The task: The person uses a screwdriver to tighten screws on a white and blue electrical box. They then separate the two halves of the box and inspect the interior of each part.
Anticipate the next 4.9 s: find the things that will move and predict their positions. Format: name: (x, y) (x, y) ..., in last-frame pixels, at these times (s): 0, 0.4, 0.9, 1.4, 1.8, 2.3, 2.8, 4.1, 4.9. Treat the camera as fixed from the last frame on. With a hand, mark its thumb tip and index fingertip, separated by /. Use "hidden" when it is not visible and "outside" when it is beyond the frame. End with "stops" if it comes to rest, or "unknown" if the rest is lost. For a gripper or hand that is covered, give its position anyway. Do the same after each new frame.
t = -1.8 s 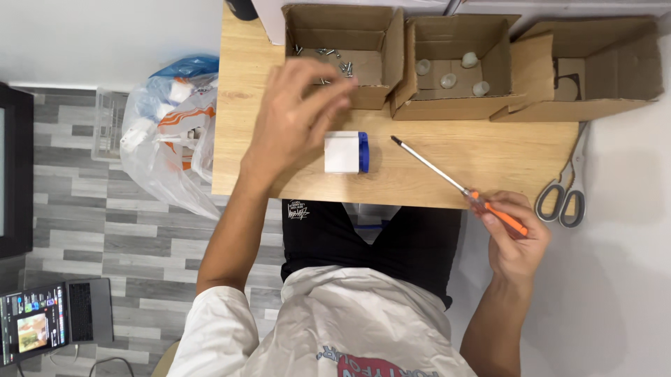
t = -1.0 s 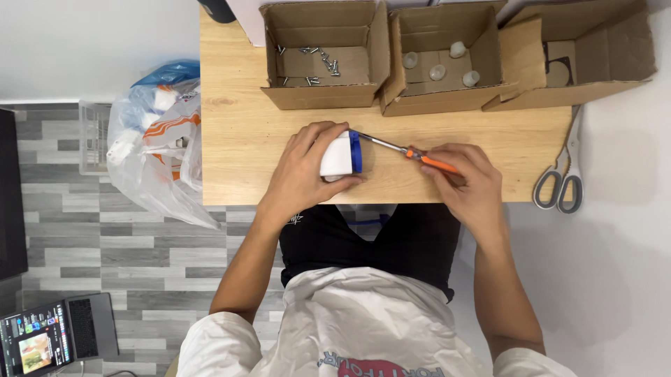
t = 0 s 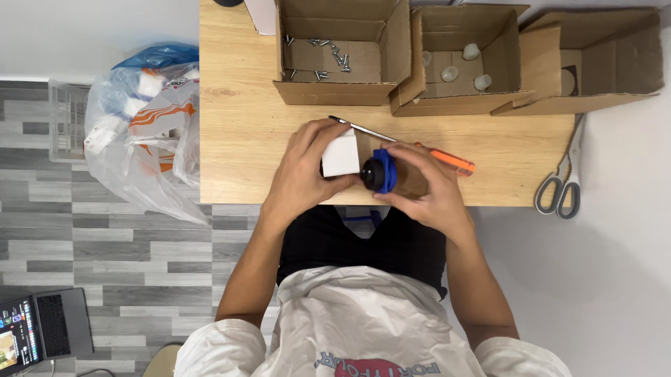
blue socket with hinged lid and black back: (380, 172) (395, 185) (404, 187) (410, 189) (412, 190) (413, 191) stops
left hand: (358, 179)/(350, 127) (370, 189)/(377, 159) (409, 212)/(406, 168) (418, 216)/(412, 169) (421, 219)/(415, 171) (423, 225)/(415, 172) (420, 226)/(413, 175) (426, 217)/(434, 192) (425, 217)/(429, 187)
right hand: (374, 197)/(388, 148) (395, 210)/(414, 160) (406, 209)/(416, 159) (414, 209)/(418, 158) (416, 211)/(419, 159) (416, 216)/(417, 159) (412, 218)/(412, 164) (422, 215)/(406, 164) (422, 210)/(406, 163)

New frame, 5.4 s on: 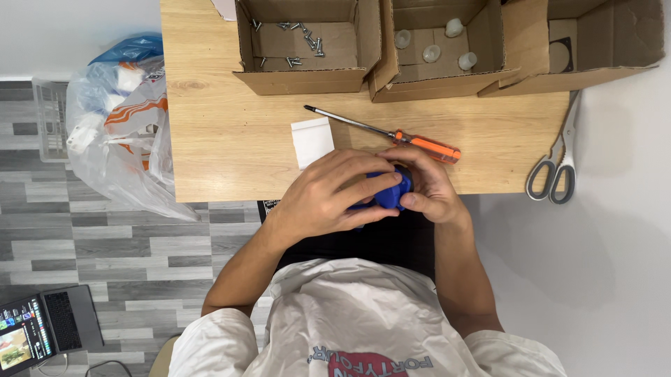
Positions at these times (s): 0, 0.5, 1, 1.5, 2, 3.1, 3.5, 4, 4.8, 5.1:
blue socket with hinged lid and black back: (390, 187) (393, 181) (390, 178) (389, 177) (401, 174) (403, 174) (403, 173) (402, 174) (401, 177) (393, 180)
left hand: (399, 210)/(402, 179) (388, 208)/(387, 173) (376, 205)/(374, 173) (367, 202)/(368, 172) (374, 200)/(372, 165) (378, 197)/(376, 166) (378, 196)/(378, 164) (377, 196)/(376, 164) (380, 200)/(379, 170) (384, 201)/(384, 177)
right hand: (405, 199)/(388, 151) (410, 188)/(386, 148) (410, 187)/(384, 150) (410, 187)/(381, 151) (427, 173)/(385, 149) (432, 172)/(388, 149) (431, 173)/(386, 149) (430, 174)/(386, 148) (426, 185)/(386, 151) (403, 194)/(384, 149)

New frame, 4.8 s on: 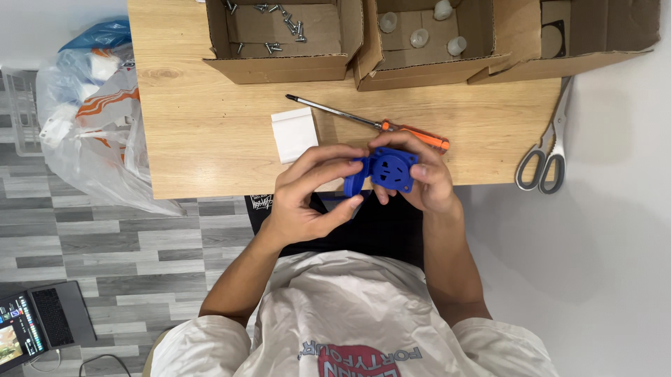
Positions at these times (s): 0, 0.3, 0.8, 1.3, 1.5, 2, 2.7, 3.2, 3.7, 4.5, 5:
blue socket with hinged lid and black back: (388, 170) (379, 173) (363, 175) (355, 176) (354, 175) (353, 175) (353, 176) (354, 175) (353, 176) (353, 177) (469, 60)
left hand: (364, 195)/(363, 164) (369, 196)/(368, 171) (365, 195)/(355, 168) (355, 186)/(342, 161) (355, 185)/(342, 158) (355, 188)/(340, 158) (355, 189)/(340, 159) (355, 188)/(340, 159) (354, 190)/(340, 161) (355, 196)/(341, 161) (291, 147)/(276, 124)
right hand: (414, 178)/(373, 142) (390, 187)/(371, 140) (382, 185)/(367, 138) (374, 183)/(369, 142) (374, 179)/(369, 142) (375, 176)/(369, 143) (374, 177)/(368, 144) (375, 175)/(368, 144) (376, 172)/(368, 145) (378, 172)/(369, 147) (495, 72)/(520, 44)

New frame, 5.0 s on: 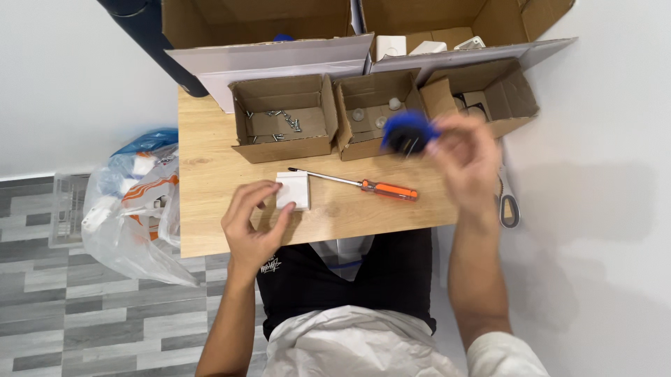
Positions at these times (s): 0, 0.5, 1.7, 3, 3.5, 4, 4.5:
white plastic box housing: (292, 191) (294, 195) (322, 201) stops
left hand: (293, 203)/(281, 186) (317, 211)/(296, 172) (329, 221)/(310, 189) stops

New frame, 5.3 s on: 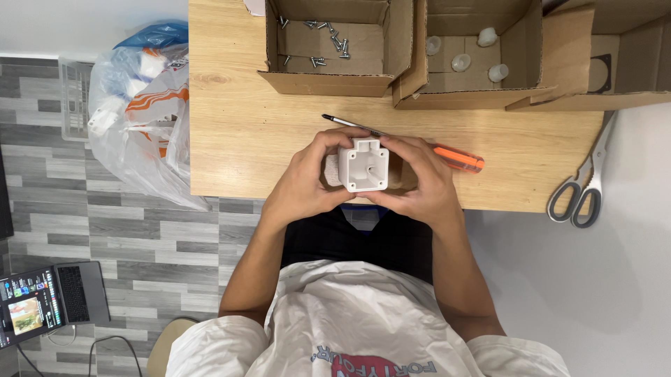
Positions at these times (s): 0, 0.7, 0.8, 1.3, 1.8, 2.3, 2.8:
left hand: (365, 192)/(351, 147) (352, 179)/(354, 160) (352, 178)/(355, 160) (361, 194)/(343, 144) (354, 192)/(344, 136) (360, 200)/(354, 152) (365, 212)/(361, 143)
right hand: (359, 186)/(382, 141) (360, 185)/(379, 139) (360, 184)/(380, 140) (361, 202)/(382, 147) (365, 196)/(385, 147) (367, 195)/(379, 151) (378, 188)/(407, 140)

